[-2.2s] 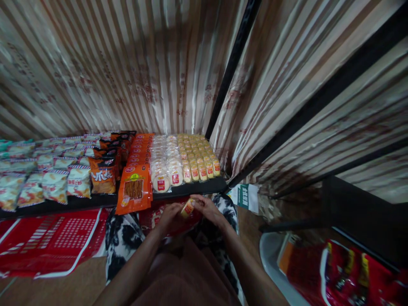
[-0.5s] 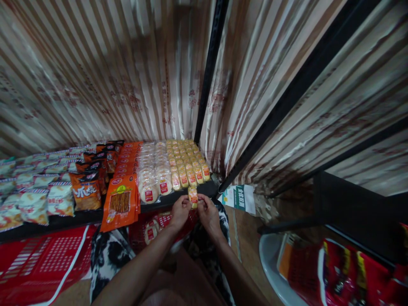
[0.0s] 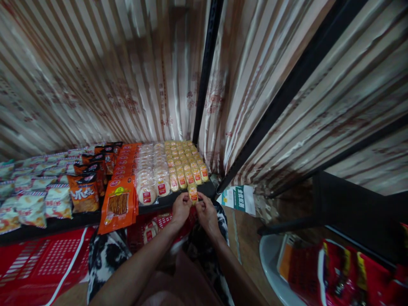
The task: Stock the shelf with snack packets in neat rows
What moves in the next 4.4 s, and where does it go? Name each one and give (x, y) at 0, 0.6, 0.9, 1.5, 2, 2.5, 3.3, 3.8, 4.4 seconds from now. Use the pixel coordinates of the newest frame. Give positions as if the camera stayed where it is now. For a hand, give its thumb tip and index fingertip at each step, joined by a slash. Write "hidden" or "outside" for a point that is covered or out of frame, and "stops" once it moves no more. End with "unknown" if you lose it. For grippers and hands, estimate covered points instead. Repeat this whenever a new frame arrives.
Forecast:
small yellow snack packet with red label: (193, 195) (190, 190) (189, 186) (198, 185) (206, 179) (207, 178) (207, 176) (206, 175) (207, 180)
left hand: (190, 201)/(192, 196) (187, 196)/(189, 192) (185, 190)/(186, 186) (195, 190)/(196, 188) (203, 184)/(204, 183) (204, 183)/(206, 182) (203, 184)/(202, 174) (201, 188)/(203, 180) (188, 204)/(194, 205)
right hand: (198, 202)/(196, 193) (195, 198)/(194, 188) (193, 194)/(191, 184) (201, 196)/(202, 185) (204, 195)/(207, 181) (201, 194)/(208, 181) (202, 192)/(202, 182) (202, 192)/(201, 184) (192, 207)/(191, 198)

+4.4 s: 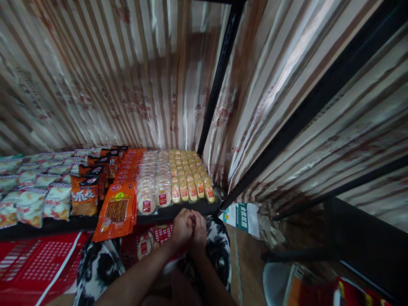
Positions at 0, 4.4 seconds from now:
left hand: (188, 218)/(195, 220) (148, 244)/(147, 249)

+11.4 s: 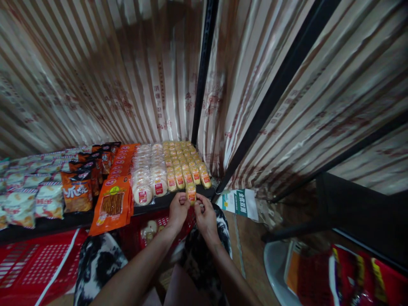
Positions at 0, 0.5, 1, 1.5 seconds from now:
small yellow snack packet with red label: (191, 194) (197, 183) (198, 181) (198, 180)
left hand: (189, 201)/(189, 197) (194, 191)/(194, 188) (195, 188)/(195, 187) (196, 189)/(193, 182)
right hand: (197, 202)/(195, 195) (202, 192)/(200, 185) stops

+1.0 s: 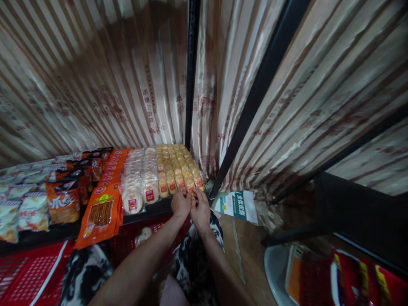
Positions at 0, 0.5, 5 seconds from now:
left hand: (188, 193)/(188, 192) (189, 194)/(185, 187) (147, 245)/(146, 241)

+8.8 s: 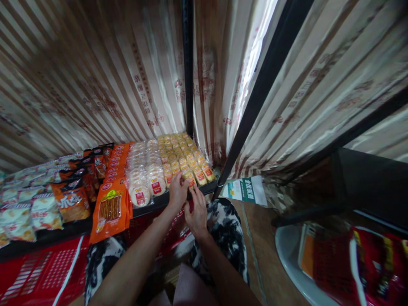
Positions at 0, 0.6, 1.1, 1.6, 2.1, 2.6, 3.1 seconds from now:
left hand: (187, 180)/(186, 174) (185, 181)/(183, 171) (188, 186)/(191, 186) (186, 186)/(190, 186) (188, 187)/(191, 186) (188, 187)/(191, 185) (180, 197)/(185, 196)
right hand: (188, 202)/(190, 188) (189, 203)/(188, 187) (189, 203)/(188, 189) (190, 202)/(188, 189) (195, 195)/(197, 182) (195, 194)/(196, 182) (189, 202)/(184, 197)

